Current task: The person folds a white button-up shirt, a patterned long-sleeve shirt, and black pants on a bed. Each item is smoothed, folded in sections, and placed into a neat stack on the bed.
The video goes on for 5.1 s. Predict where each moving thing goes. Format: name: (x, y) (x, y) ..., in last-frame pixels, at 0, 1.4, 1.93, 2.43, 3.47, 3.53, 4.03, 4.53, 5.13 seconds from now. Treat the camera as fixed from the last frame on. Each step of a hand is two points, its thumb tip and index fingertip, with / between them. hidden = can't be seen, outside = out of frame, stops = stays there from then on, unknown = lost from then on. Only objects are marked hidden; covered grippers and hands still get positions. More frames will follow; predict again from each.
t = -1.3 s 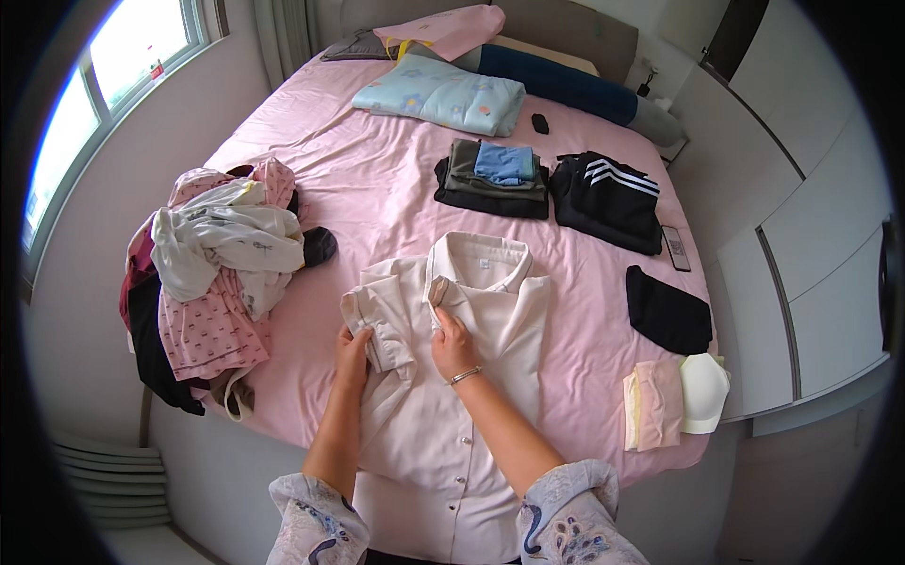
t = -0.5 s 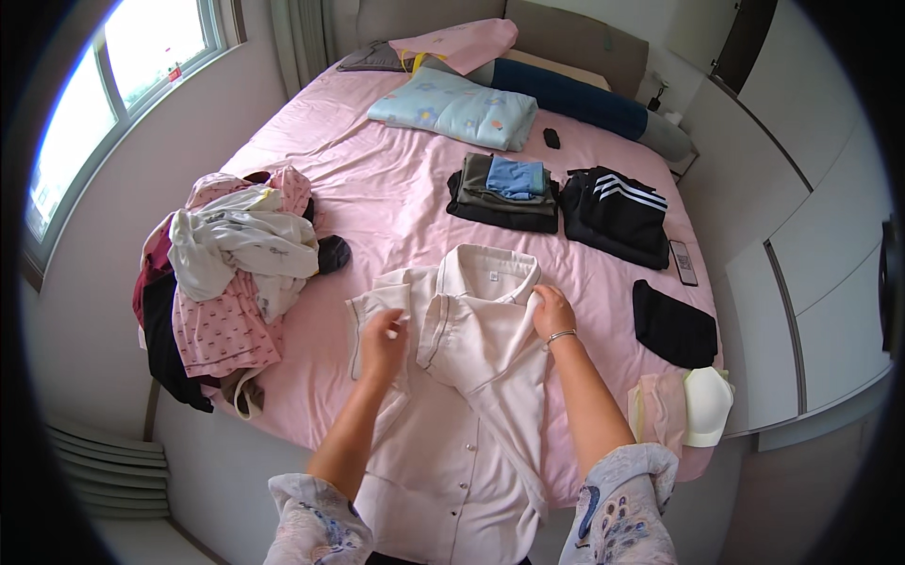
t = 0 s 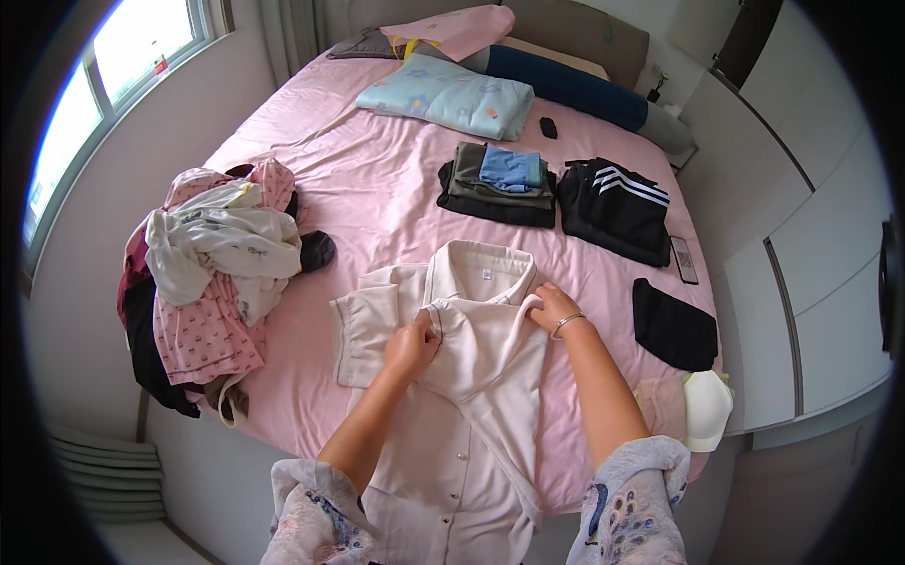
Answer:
white button-up shirt: (451, 415) (460, 394) (460, 428) (448, 417) (437, 430) (436, 429) (441, 436) (441, 430) (436, 421)
left hand: (437, 337)/(427, 336) (427, 307)/(410, 289) (422, 468)/(424, 454) (454, 526)/(464, 516) (427, 509)/(428, 500) (425, 510)/(427, 501) (439, 537)/(444, 526) (447, 548)/(451, 543) (335, 507)/(331, 497)
right hand: (533, 309)/(537, 299) (561, 295)/(564, 278) (572, 488)/(567, 487) (538, 510)/(535, 497) (490, 533)/(503, 545) (480, 536)/(500, 547) (512, 546)/(514, 552) (507, 555)/(516, 563) (535, 484)/(536, 489)

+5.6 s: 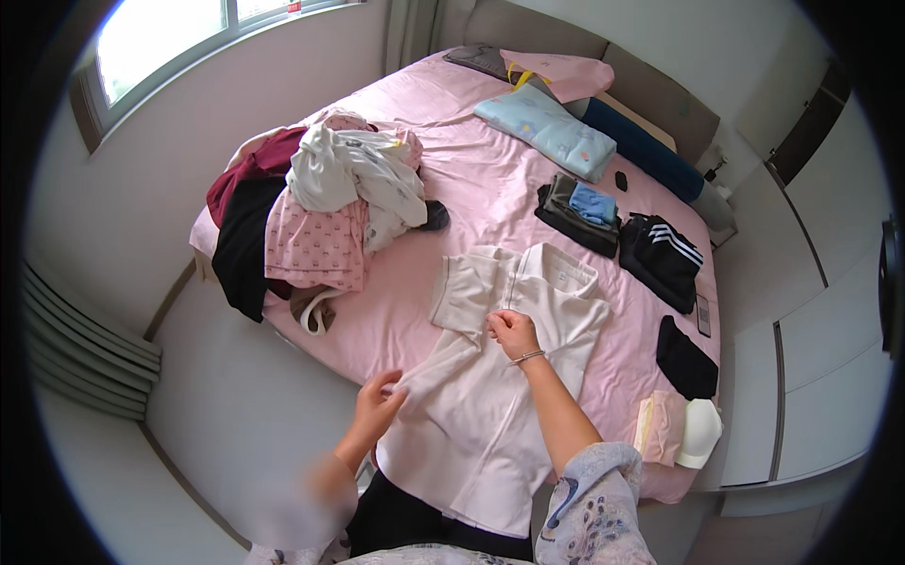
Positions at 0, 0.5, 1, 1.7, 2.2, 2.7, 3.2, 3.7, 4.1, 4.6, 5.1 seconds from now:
left hand: (406, 391)/(400, 374) (442, 329)/(436, 326) (454, 322)/(450, 319) (550, 356)/(552, 350) (556, 354)/(557, 345) (485, 258)/(506, 254) (481, 254)/(488, 250) (515, 291)/(513, 264) (451, 324)/(448, 308) (382, 414)/(392, 420) (377, 414)/(378, 405)
right hand: (492, 317)/(489, 320) (458, 270)/(453, 262) (498, 257)/(491, 264) (558, 298)/(557, 290) (577, 304)/(582, 294) (571, 328)/(579, 316) (576, 321)/(583, 311) (570, 325)/(587, 311) (574, 338)/(591, 336) (543, 442)/(542, 437) (518, 478)/(538, 469)

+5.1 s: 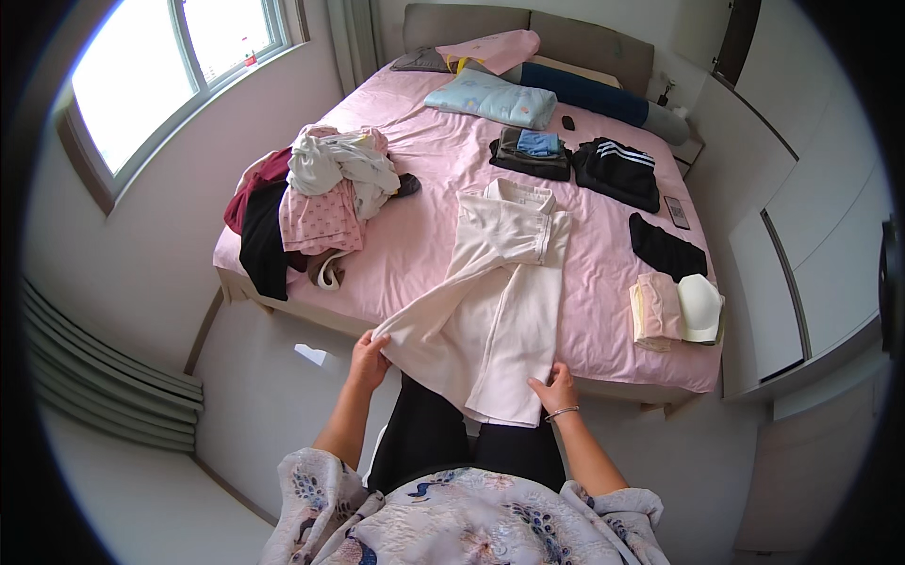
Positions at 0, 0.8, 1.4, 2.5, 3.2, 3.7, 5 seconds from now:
left hand: (388, 337)/(388, 331) (490, 412)/(492, 406) (462, 403)/(446, 361) (420, 403)/(417, 396) (411, 410)/(413, 393) (413, 415)/(419, 405) (449, 233)/(446, 227)
right hand: (530, 381)/(548, 371) (531, 371)/(535, 373) (494, 365)/(506, 340) (500, 391)/(502, 370) (533, 416)/(540, 428) (538, 425)/(544, 436) (542, 260)/(545, 265)

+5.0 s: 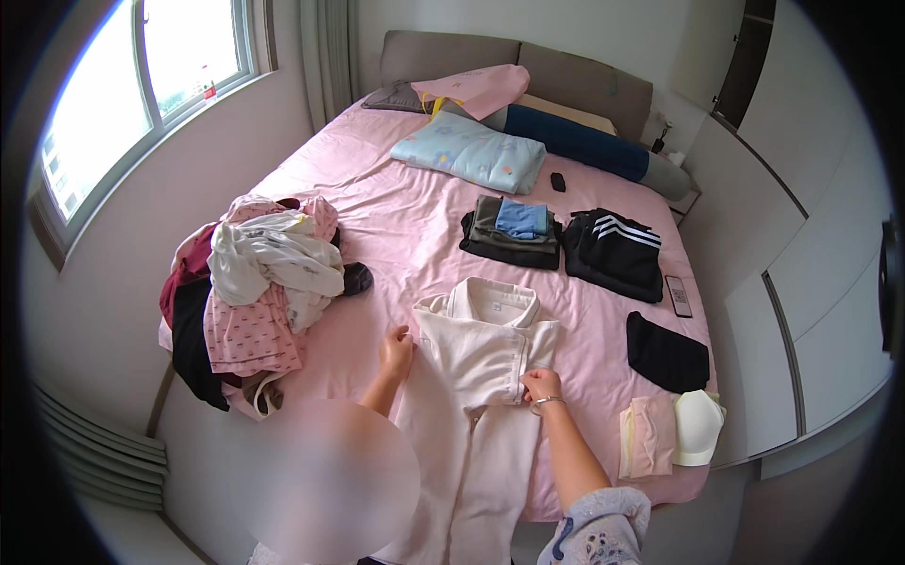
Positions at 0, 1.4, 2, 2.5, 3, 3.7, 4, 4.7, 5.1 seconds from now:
white button-up shirt: (471, 421) (474, 417) (471, 418) (470, 416) (472, 416) (465, 442) (466, 441) (469, 433) (476, 389)
left hand: (409, 339)/(406, 330) (426, 319)/(425, 315) (417, 318)/(415, 313) (421, 306)/(411, 294) (462, 383)/(462, 358) (378, 496)/(371, 477) (375, 513)/(374, 493) (393, 539)/(420, 534) (428, 407)/(431, 411)
right hand: (521, 375)/(524, 381) (538, 343)/(544, 339) (530, 349)/(533, 349) (540, 344)/(542, 345) (545, 340)/(546, 329) (515, 522)/(513, 514) (526, 542)/(532, 525) (502, 546)/(478, 540) (525, 425)/(517, 427)

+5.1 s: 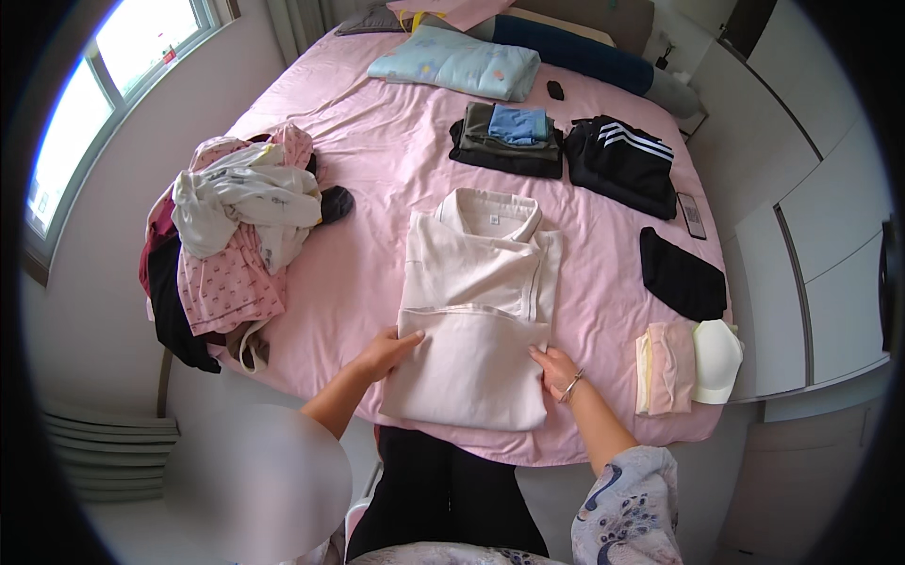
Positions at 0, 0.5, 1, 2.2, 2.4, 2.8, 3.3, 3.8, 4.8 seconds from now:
white button-up shirt: (475, 314) (474, 309) (474, 307) (474, 312) (475, 313) (467, 389) (460, 386) stops
left hand: (423, 339)/(427, 343) (405, 334)/(411, 336) (381, 355)/(385, 338) (394, 377)/(419, 366) (394, 390)/(416, 376) (374, 458)/(402, 451) (389, 388)/(386, 378) (400, 395)/(393, 390) (394, 412)/(392, 408)
right hand: (532, 353)/(523, 355) (529, 361)/(524, 366) (551, 378)/(555, 365) (527, 400)/(505, 389) (530, 413)/(520, 399) (527, 488)/(515, 470) (497, 411)/(498, 400) (478, 399)/(481, 392) (494, 411)/(493, 407)

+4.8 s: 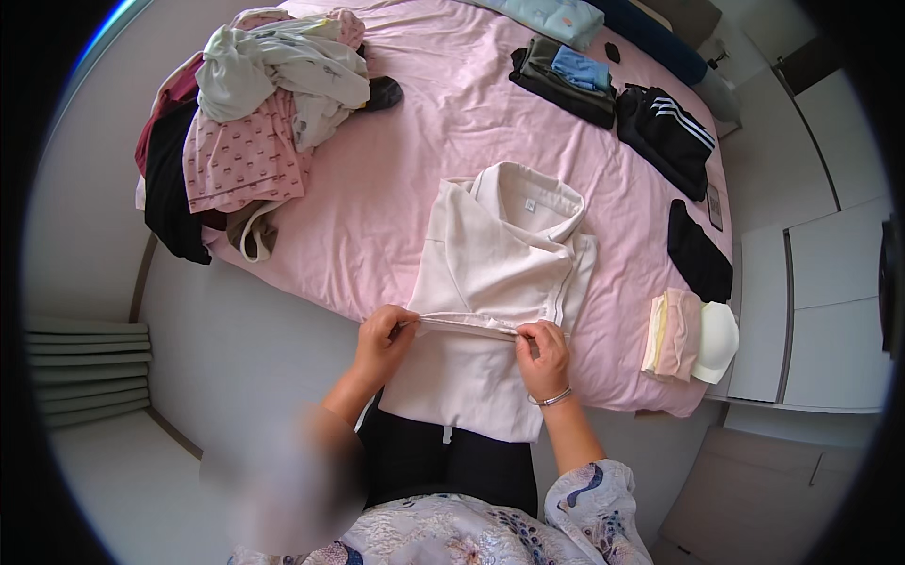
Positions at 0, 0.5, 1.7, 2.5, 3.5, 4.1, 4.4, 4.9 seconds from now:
white button-up shirt: (488, 307) (490, 309) (486, 303) (495, 307) (494, 302) (498, 303) (497, 298) (510, 236)
left hand: (413, 325)/(412, 320) (405, 356)/(406, 353) (423, 299)/(419, 284) (482, 334)/(478, 314) (390, 335)/(415, 312) (405, 342)/(439, 321) (403, 345)/(436, 328) (453, 203)/(452, 214)
right hand: (522, 339)/(524, 334) (517, 365)/(515, 364) (538, 318)/(550, 297) (557, 400)/(560, 392) (545, 378)/(544, 359) (534, 389)/(525, 360) (533, 390)/(516, 371) (578, 244)/(564, 246)

